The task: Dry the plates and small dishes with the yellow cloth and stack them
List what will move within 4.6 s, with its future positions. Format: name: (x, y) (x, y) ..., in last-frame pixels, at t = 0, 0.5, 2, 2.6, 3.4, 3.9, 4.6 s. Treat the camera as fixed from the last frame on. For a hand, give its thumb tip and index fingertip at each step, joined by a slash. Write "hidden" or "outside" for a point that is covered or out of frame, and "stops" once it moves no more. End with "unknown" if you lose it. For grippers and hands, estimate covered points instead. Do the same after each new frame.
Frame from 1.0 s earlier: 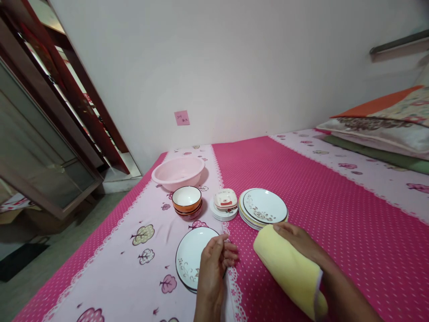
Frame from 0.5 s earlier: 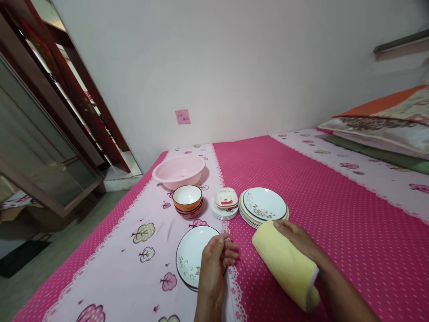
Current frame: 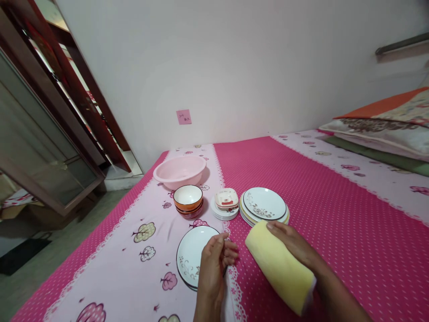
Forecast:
yellow cloth: (280, 267) (255, 269) (252, 263) (252, 264) (255, 265) (256, 246) (228, 246)
white floral plate with dark rim: (200, 257) (200, 257) (204, 255) (205, 253) (212, 241) (210, 241) (214, 243)
left hand: (224, 234)/(229, 235) (233, 240)/(232, 236) (180, 251)/(179, 253) (185, 239)/(184, 242) (192, 236)/(200, 226) (185, 235)/(200, 225) (192, 234)/(211, 228)
right hand: (266, 224)/(261, 227) (248, 238)/(236, 237) (242, 238)/(240, 237) (242, 238)/(239, 235) (243, 239)/(239, 238) (257, 222)/(255, 225) (223, 270)/(212, 257)

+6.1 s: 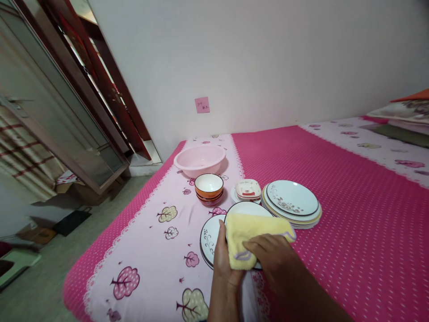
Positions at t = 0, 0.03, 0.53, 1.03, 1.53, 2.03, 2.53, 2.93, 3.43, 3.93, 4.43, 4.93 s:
yellow cloth: (256, 236) (256, 235) (279, 217) (268, 225) (256, 233) (258, 232) (275, 237) (275, 214) (266, 229) (285, 235) (293, 235) (267, 232)
white floral plate with dark rim: (250, 233) (251, 233) (256, 237) (247, 230) (256, 233) (262, 236) (252, 234) (261, 238) (264, 242) (253, 235) (252, 233) (262, 237)
left hand: (225, 218)/(249, 217) (226, 219)/(249, 217) (229, 220)/(250, 214) (221, 219)/(239, 214) (230, 220)/(246, 213) (231, 221)/(251, 216) (227, 219)/(246, 214) (230, 219)/(252, 215) (234, 222)/(248, 220) (227, 220)/(247, 214) (224, 219)/(242, 212) (234, 223)/(249, 217)
right hand: (260, 258)/(244, 249) (259, 255)/(243, 245) (275, 234)/(263, 219) unknown

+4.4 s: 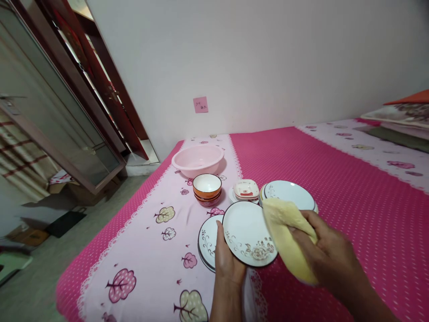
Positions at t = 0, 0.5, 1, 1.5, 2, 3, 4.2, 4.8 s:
yellow cloth: (290, 234) (265, 232) (262, 245) (294, 222) (300, 217) (302, 232) (278, 243) (285, 237)
white floral plate with dark rim: (250, 233) (260, 237) (251, 234) (251, 235) (292, 273) (285, 269) (247, 227) (253, 235)
left hand: (222, 219)/(240, 213) (232, 223)/(248, 217) (223, 219)/(246, 222) (233, 224)/(241, 219) (260, 237)/(273, 238) (268, 245)/(270, 240) (230, 222)/(233, 216) (231, 221)/(230, 219)
right hand: (290, 225)/(284, 215) (251, 243)/(242, 231) (255, 265)/(239, 257) (309, 223)/(301, 218) (307, 219)/(298, 206) (290, 233)/(282, 223) (266, 221)/(262, 220) (270, 220)/(266, 218)

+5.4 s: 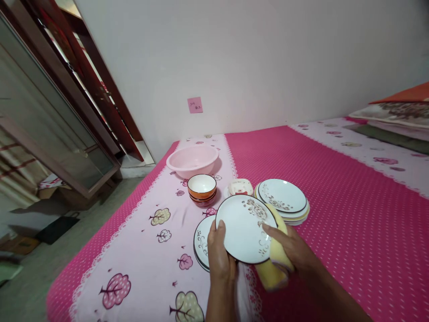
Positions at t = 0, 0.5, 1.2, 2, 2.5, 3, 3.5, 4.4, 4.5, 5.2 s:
yellow cloth: (276, 250) (267, 255) (287, 267) (266, 263) (262, 225) (253, 228) (294, 211) (274, 230) (277, 228) (280, 240)
white floral plate with dark rim: (247, 229) (239, 231) (250, 241) (246, 218) (241, 227) (233, 226) (245, 229) (257, 234) (260, 235) (253, 231)
left hand: (223, 219)/(222, 215) (214, 223)/(211, 221) (226, 219)/(226, 218) (226, 220)/(222, 213) (212, 221)/(229, 205) (229, 235)/(228, 210) (237, 241)/(236, 212) (245, 235)/(250, 228) (250, 241)/(253, 225) (242, 238)/(247, 217)
right hand: (261, 223)/(256, 216) (252, 227)/(248, 218) (265, 232)/(256, 218) (255, 230)/(253, 221) (271, 237)/(259, 220) (260, 236)/(247, 220) (289, 223)/(289, 208) (261, 248)/(247, 242) (264, 243)/(251, 237) (275, 245)/(264, 246)

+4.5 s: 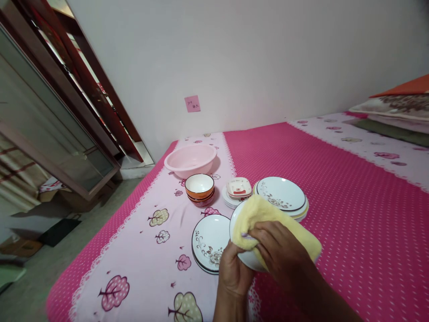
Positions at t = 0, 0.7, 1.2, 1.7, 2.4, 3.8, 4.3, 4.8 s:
yellow cloth: (273, 227) (277, 240) (275, 233) (275, 240) (262, 230) (255, 234) (262, 233) (276, 228)
white floral plate with dark rim: (257, 235) (250, 231) (266, 238) (250, 232) (257, 241) (242, 231) (254, 237) (266, 242)
left hand: (247, 241)/(249, 225) (239, 238)/(244, 217) (240, 224)/(259, 218) (223, 220)/(245, 213) (247, 232)/(251, 221) (224, 223)/(237, 214) (228, 221)/(249, 218) (242, 226)/(256, 218)
right hand: (261, 243)/(247, 238) (272, 244)/(261, 246) (270, 230)/(263, 225) (272, 240)/(263, 243) (250, 246)/(241, 233) (250, 240)/(249, 240) (249, 241)/(239, 234) (272, 219)/(269, 212)

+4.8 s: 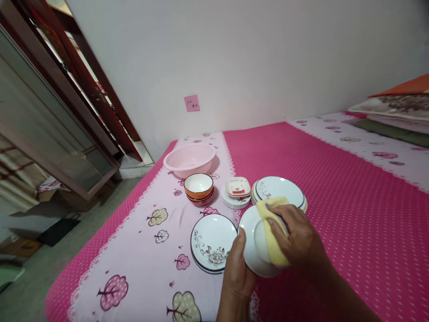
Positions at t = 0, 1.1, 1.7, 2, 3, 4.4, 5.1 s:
yellow cloth: (275, 228) (268, 239) (264, 242) (259, 244) (292, 254) (278, 251) (273, 252)
white floral plate with dark rim: (264, 241) (234, 231) (238, 233) (243, 232) (270, 244) (217, 223) (216, 222)
left hand: (241, 225)/(255, 218) (212, 221)/(227, 211) (218, 221)/(235, 213) (223, 219)/(241, 213) (248, 229)/(261, 222) (195, 221)/(203, 208) (196, 219)/(204, 207)
right hand: (270, 218)/(267, 212) (253, 235)/(250, 240) (246, 241)/(242, 245) (247, 239)/(242, 241) (280, 215)/(279, 217) (281, 240)/(282, 242) (265, 232)/(264, 223)

